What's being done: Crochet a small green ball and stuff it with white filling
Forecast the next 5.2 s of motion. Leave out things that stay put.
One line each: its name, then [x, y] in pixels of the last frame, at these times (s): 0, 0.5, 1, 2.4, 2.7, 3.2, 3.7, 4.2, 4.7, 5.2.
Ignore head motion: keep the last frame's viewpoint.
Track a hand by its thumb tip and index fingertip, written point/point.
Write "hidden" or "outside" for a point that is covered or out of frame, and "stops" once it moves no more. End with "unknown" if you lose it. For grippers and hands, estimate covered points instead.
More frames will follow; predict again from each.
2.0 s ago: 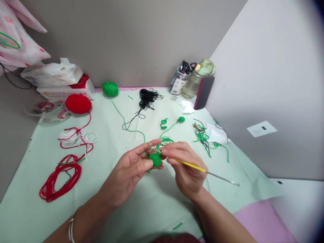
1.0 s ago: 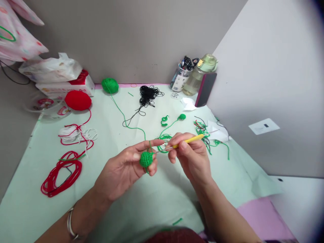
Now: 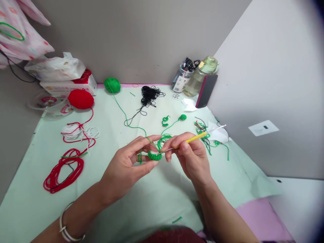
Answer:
yellow-handled crochet hook: [192, 139] [193, 153] [203, 161] [174, 182] [200, 159] [193, 140] [190, 140] [178, 147] [177, 144] [176, 142]
small green crocheted ball: [155, 155] [155, 157] [155, 156] [157, 153] [152, 154] [151, 156] [150, 160] [156, 155] [158, 154] [157, 151]
left hand: [160, 158]/[162, 144] [158, 159]/[165, 149] [162, 157]/[160, 148] [159, 153]/[160, 135] [152, 149]/[161, 137] [152, 153]/[163, 142] [150, 153]/[168, 144] [160, 157]/[158, 133] [162, 156]/[155, 131] [159, 150]/[157, 131]
right hand: [182, 142]/[173, 148] [172, 157]/[163, 161] [178, 159]/[167, 157] [163, 157]/[157, 153] [176, 152]/[167, 148] [183, 140]/[176, 143] [182, 139]/[176, 145] [163, 151]/[158, 146] [157, 148]/[158, 151] [160, 145]/[160, 146]

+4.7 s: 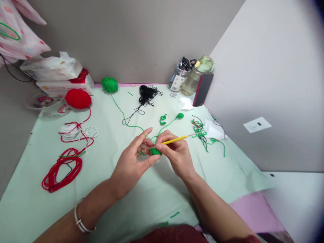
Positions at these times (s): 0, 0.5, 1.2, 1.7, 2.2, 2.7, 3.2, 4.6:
yellow-handled crochet hook: [174, 140] [172, 138] [168, 141] [166, 142] [164, 142] [169, 139] [179, 146] [181, 144]
small green crocheted ball: [155, 151] [155, 148] [148, 142] [148, 147] [147, 146] [153, 149] [153, 149] [164, 157]
left hand: [160, 152]/[152, 129] [156, 147]/[154, 129] [151, 142]/[147, 127] [152, 146]/[153, 135] [150, 145]/[151, 133] [152, 155]/[158, 142] [157, 152]/[139, 119] [140, 161]/[134, 173]
right hand: [154, 145]/[155, 147] [157, 142]/[158, 143] [155, 138]/[155, 143] [155, 145]/[156, 149] [154, 143]/[156, 147] [160, 140]/[160, 143] [161, 142]/[154, 142] [166, 146]/[164, 147]

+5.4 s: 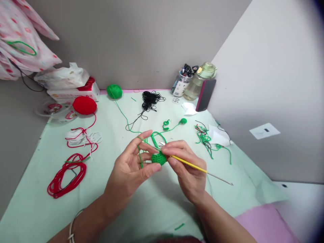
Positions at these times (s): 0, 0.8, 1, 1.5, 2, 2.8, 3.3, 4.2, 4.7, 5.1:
yellow-handled crochet hook: [188, 164] [197, 171] [195, 151] [197, 150] [185, 195] [194, 144] [197, 164] [189, 142] [193, 172] [186, 199]
small green crocheted ball: [158, 159] [156, 156] [155, 158] [153, 159] [152, 157] [154, 161] [160, 161] [157, 159] [153, 158] [161, 160]
left hand: [160, 161]/[151, 132] [156, 158]/[151, 131] [156, 160]/[154, 133] [155, 161]/[156, 135] [156, 157]/[153, 136] [154, 160]/[156, 137] [158, 156]/[162, 140] [160, 163]/[162, 154] [152, 159]/[161, 144] [162, 159]/[161, 141]
right hand: [169, 157]/[163, 151] [174, 158]/[165, 155] [180, 153]/[171, 154] [180, 153]/[170, 156] [162, 165]/[153, 166] [180, 146]/[173, 151] [174, 158]/[168, 154] [177, 146]/[171, 151] [169, 161]/[159, 163] [167, 170]/[155, 169]

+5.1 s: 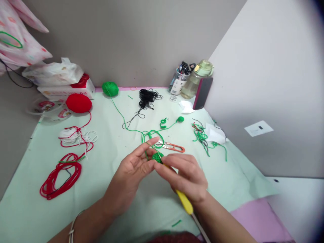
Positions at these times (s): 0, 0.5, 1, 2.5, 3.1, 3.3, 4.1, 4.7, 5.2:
yellow-handled crochet hook: [182, 197] [190, 143] [194, 162] [190, 150] [188, 192] [201, 182] [199, 154] [196, 168] [188, 178]
small green crocheted ball: [157, 158] [151, 158] [154, 157] [150, 162] [151, 156] [153, 158] [151, 158] [150, 157] [158, 159]
left hand: [158, 157]/[158, 139] [155, 159]/[155, 138] [153, 153]/[159, 139] [152, 165]/[161, 151] [156, 156]/[155, 140] [152, 154]/[157, 139] [155, 161]/[157, 141] [155, 160]/[158, 142] [158, 158]/[156, 142]
right hand: [163, 168]/[152, 168] [176, 147]/[170, 149] [171, 154]/[163, 152] [173, 155]/[164, 160] [166, 163]/[154, 164] [173, 163]/[160, 164] [178, 158]/[168, 161] [171, 164]/[161, 168] unknown

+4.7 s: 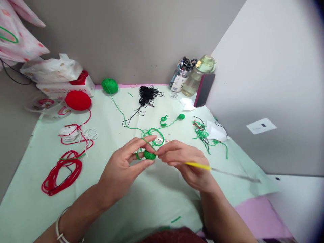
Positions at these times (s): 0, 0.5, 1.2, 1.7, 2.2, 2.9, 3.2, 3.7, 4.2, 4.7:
yellow-handled crochet hook: [196, 165] [189, 175] [177, 190] [191, 141] [198, 151] [193, 141] [197, 149] [194, 186] [191, 140] [198, 151]
small green crocheted ball: [150, 155] [158, 156] [153, 155] [151, 156] [150, 155] [153, 156] [152, 156] [156, 158] [153, 156] [151, 156]
left hand: [155, 157]/[157, 139] [157, 155]/[156, 140] [154, 151]/[153, 133] [154, 155]/[155, 134] [147, 146]/[158, 137] [158, 158]/[158, 138] [157, 157]/[157, 138] [157, 152]/[159, 139] [156, 155]/[156, 136] [150, 148]/[160, 139]

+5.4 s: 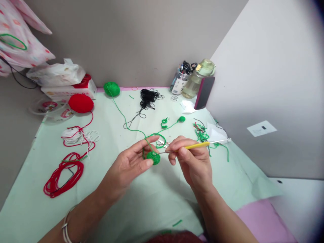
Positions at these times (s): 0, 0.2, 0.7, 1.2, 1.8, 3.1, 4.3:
yellow-handled crochet hook: [195, 146] [194, 143] [191, 156] [193, 144] hidden [195, 167] [189, 143]
left hand: [153, 157]/[158, 139] [153, 158]/[159, 140] [159, 161]/[160, 139] [161, 163]/[161, 144] [155, 156]/[154, 136] [159, 160]/[162, 141] [149, 159]/[163, 144]
right hand: [179, 148]/[174, 149] [180, 146]/[175, 149] [169, 154]/[162, 154] [180, 149]/[172, 154] unknown

